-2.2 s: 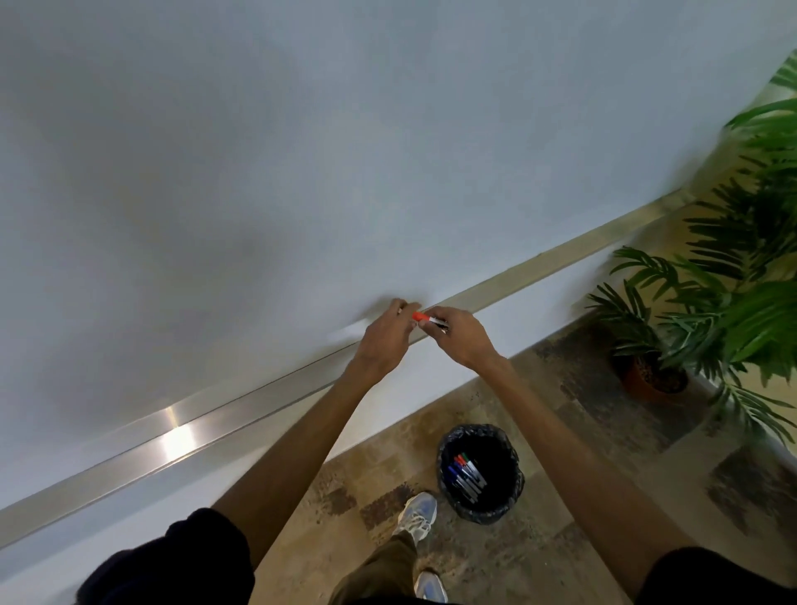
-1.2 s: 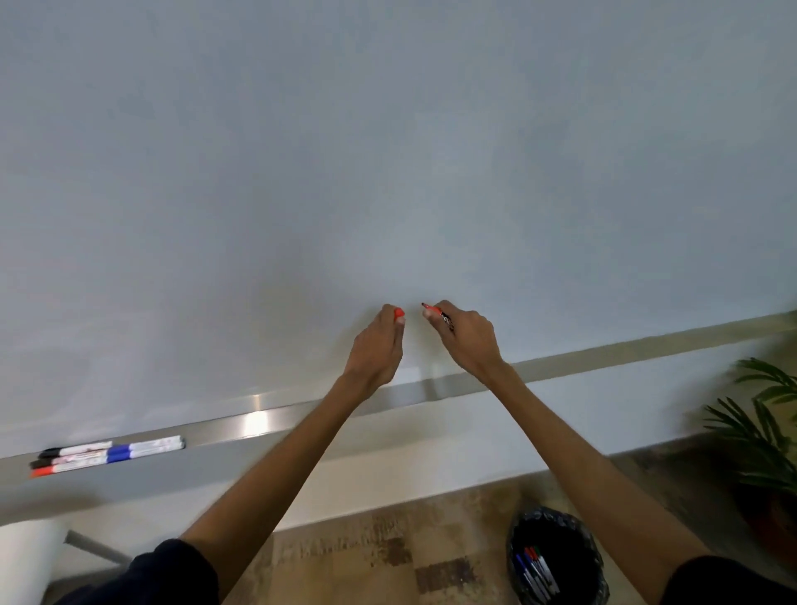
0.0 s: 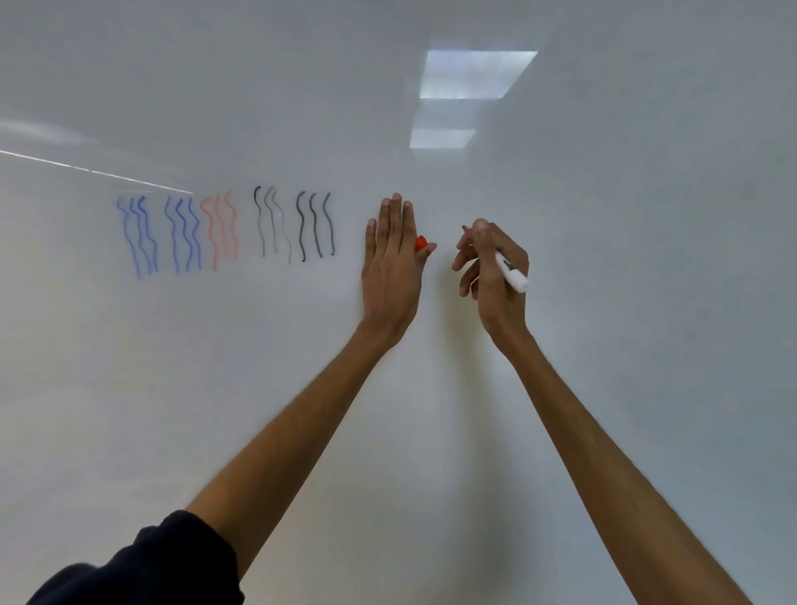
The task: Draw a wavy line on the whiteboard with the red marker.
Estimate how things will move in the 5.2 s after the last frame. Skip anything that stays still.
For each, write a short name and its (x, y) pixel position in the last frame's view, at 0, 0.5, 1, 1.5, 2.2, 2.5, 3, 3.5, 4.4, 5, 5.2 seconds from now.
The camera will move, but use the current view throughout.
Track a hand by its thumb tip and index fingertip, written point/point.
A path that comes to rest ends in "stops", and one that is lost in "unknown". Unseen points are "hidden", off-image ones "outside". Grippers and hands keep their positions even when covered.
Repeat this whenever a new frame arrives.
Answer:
red whiteboard marker: (501, 263) (486, 250) (492, 301) (502, 255) (498, 295) (499, 300) (498, 264) (499, 322) (509, 393) (523, 425) (529, 434)
red marker cap: (420, 243) (420, 247) (419, 247) (419, 248) (420, 248) (419, 248) (419, 251) (414, 259) (446, 407) (475, 436) (482, 444)
left hand: (428, 240)/(400, 206) (420, 243)/(400, 207) (420, 245)/(400, 207) (421, 246)/(400, 208) (420, 246)/(400, 208) (420, 247)/(399, 209) (419, 249)/(400, 212) (419, 261)/(404, 230) (456, 421)/(460, 398) (486, 447)/(487, 464) (490, 455)/(492, 467)
right hand: (477, 224)/(462, 243) (467, 225)/(472, 225) (473, 273)/(475, 277) (479, 226)/(487, 232) (479, 270)/(486, 282) (480, 276)/(484, 282) (485, 235)/(492, 245) (485, 293)/(492, 301) (489, 396)/(480, 401) (498, 427)/(497, 453) (503, 436)/(500, 461)

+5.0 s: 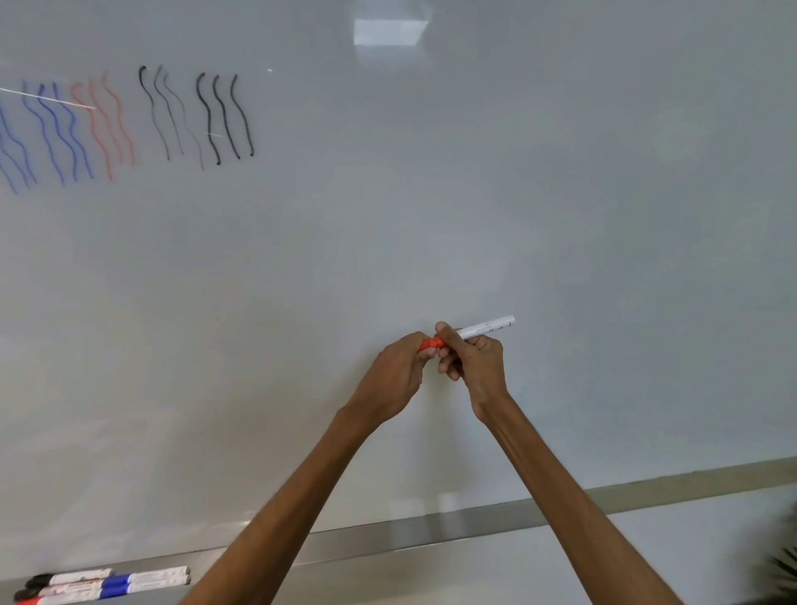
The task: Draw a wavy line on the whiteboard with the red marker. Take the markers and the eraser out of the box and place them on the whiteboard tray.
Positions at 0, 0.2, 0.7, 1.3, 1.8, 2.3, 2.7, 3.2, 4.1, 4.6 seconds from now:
red whiteboard marker: (473, 331) (478, 338) (479, 370) (534, 531) outside outside outside outside hidden hidden
red marker cap: (428, 344) (435, 350) (440, 376) (505, 518) outside outside outside outside hidden hidden
left hand: (429, 344)/(430, 360) (433, 352)/(436, 362) (448, 385)/(451, 369) (538, 523)/(542, 514) outside outside (595, 582)/(588, 567) (476, 553)/(462, 548) outside outside
right hand: (439, 325)/(438, 348) (445, 334)/(442, 356) (487, 363)/(479, 372) (573, 535)/(569, 529) outside outside (620, 595)/(615, 592) (505, 548)/(497, 554) outside outside

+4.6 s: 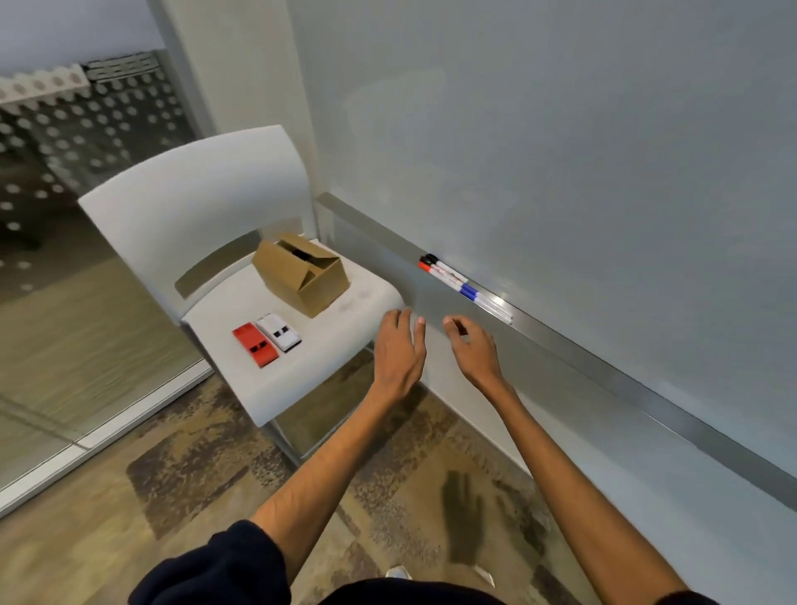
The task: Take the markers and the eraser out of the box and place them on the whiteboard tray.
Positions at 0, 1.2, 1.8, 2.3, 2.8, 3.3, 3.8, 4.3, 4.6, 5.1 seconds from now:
cardboard box: (301, 274) (309, 250) (302, 262) stops
left hand: (420, 318)/(409, 311) (307, 259)/(297, 253) (292, 244)/(263, 255) (288, 243)/(263, 252) (250, 264)/(250, 263) (257, 271)/(256, 268) (272, 266)/(265, 265) (280, 260)/(265, 252) (257, 236)/(258, 243) (254, 244)/(248, 241)
right hand: (446, 322)/(445, 325) (336, 245)/(337, 238) (301, 242)/(310, 233) (296, 252)/(306, 240) (314, 227)/(313, 233) (335, 244)/(337, 234) (324, 249)/(324, 251) (309, 254)/(307, 251) (305, 252)/(305, 259) (319, 269)/(320, 274)

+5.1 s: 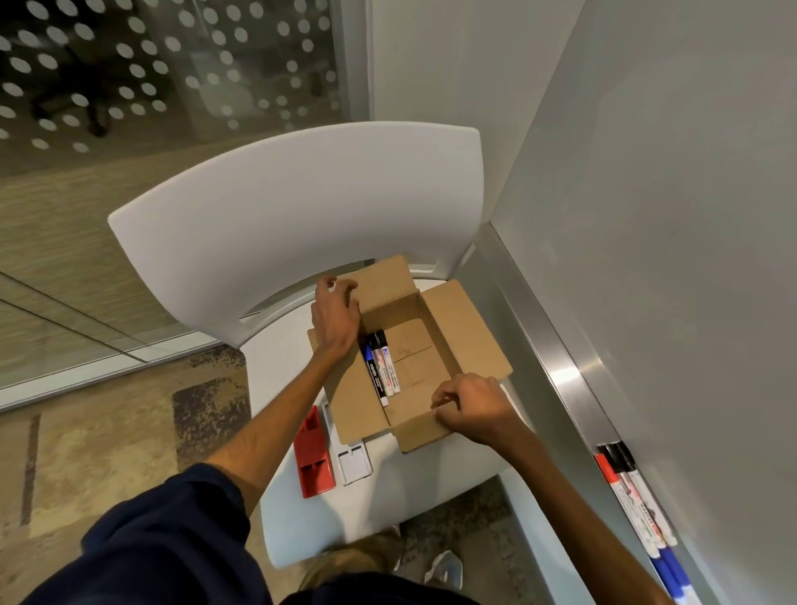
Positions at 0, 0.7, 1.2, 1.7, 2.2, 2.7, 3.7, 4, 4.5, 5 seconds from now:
black-capped white marker: (381, 365) (381, 365) (381, 365) (381, 365) (381, 365) (379, 353) (362, 322) (352, 321) (380, 329) (364, 325)
black-capped white marker: (389, 362) (389, 362) (389, 362) (389, 362) (389, 362) (389, 362) (389, 362) (371, 352) (397, 333) (374, 326)
left hand: (357, 298)/(352, 286) (365, 318)/(371, 310) (367, 315)/(372, 305) (378, 314)/(376, 297) (379, 332)/(387, 327) (379, 325)/(386, 319) (372, 314)/(376, 320) (365, 313)/(369, 321) (384, 323)/(391, 331) (378, 324)/(371, 320)
right hand: (436, 408)/(435, 407) (431, 415)/(424, 409) (431, 414)/(424, 407) (417, 377)/(413, 378) (400, 363)/(402, 364) (389, 366)/(397, 376) (388, 362)/(390, 376) (377, 365)/(384, 377) (406, 348)/(403, 359) (397, 348)/(394, 365)

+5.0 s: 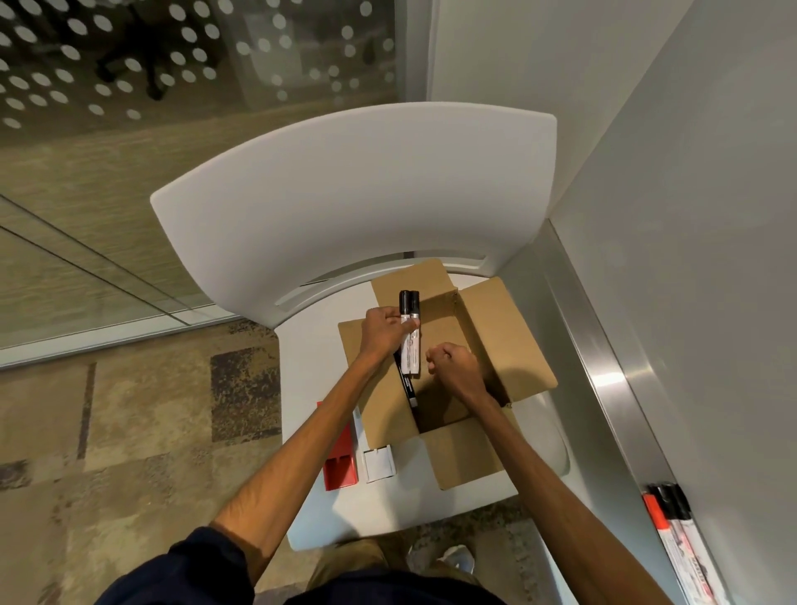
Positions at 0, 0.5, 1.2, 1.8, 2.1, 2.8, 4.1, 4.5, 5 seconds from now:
black-capped white marker: (405, 333) (394, 327) (441, 347) (619, 524) outside outside outside outside outside
black-capped white marker: (415, 333) (404, 326) (450, 343) (628, 528) outside outside outside outside outside
blue-capped marker: (407, 382) (410, 390) (478, 362) (660, 523) outside outside outside outside outside
left hand: (416, 323)/(409, 317) (403, 315)/(398, 311) (442, 324)/(449, 325) (606, 462)/(604, 462) outside outside outside outside outside
right hand: (434, 349)/(428, 367) (405, 368)/(413, 374) (476, 370)/(467, 363) (644, 493)/(614, 493) outside outside outside outside outside

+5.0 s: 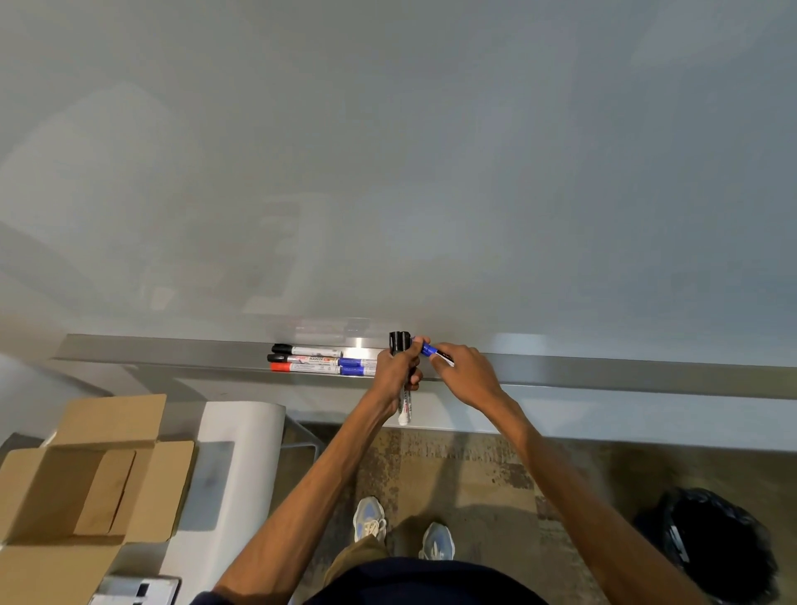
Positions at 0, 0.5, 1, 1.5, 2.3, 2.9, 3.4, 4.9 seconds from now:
black-capped white marker: (400, 378) (394, 381) (346, 385) (332, 399) (341, 404) (375, 384) (392, 394) (430, 368)
black-capped white marker: (407, 377) (402, 380) (354, 384) (339, 395) (349, 399) (385, 383) (441, 362) (431, 359)
blue-capped marker: (442, 357) (428, 355) (408, 355) (382, 354) (377, 354) stops
left hand: (419, 340)/(428, 346) (409, 349)/(418, 357) (359, 352)/(358, 363) (336, 374)/(339, 372) (343, 375)/(352, 371) (379, 362)/(393, 353) (386, 368)/(400, 361) (421, 361)/(422, 357)
right hand: (434, 353)/(429, 348) (420, 355)/(423, 377) (398, 356)/(401, 344) (367, 377)/(366, 352) (380, 375)/(372, 350) (385, 371)/(384, 362) (438, 363)/(433, 352) (443, 364)/(433, 354)

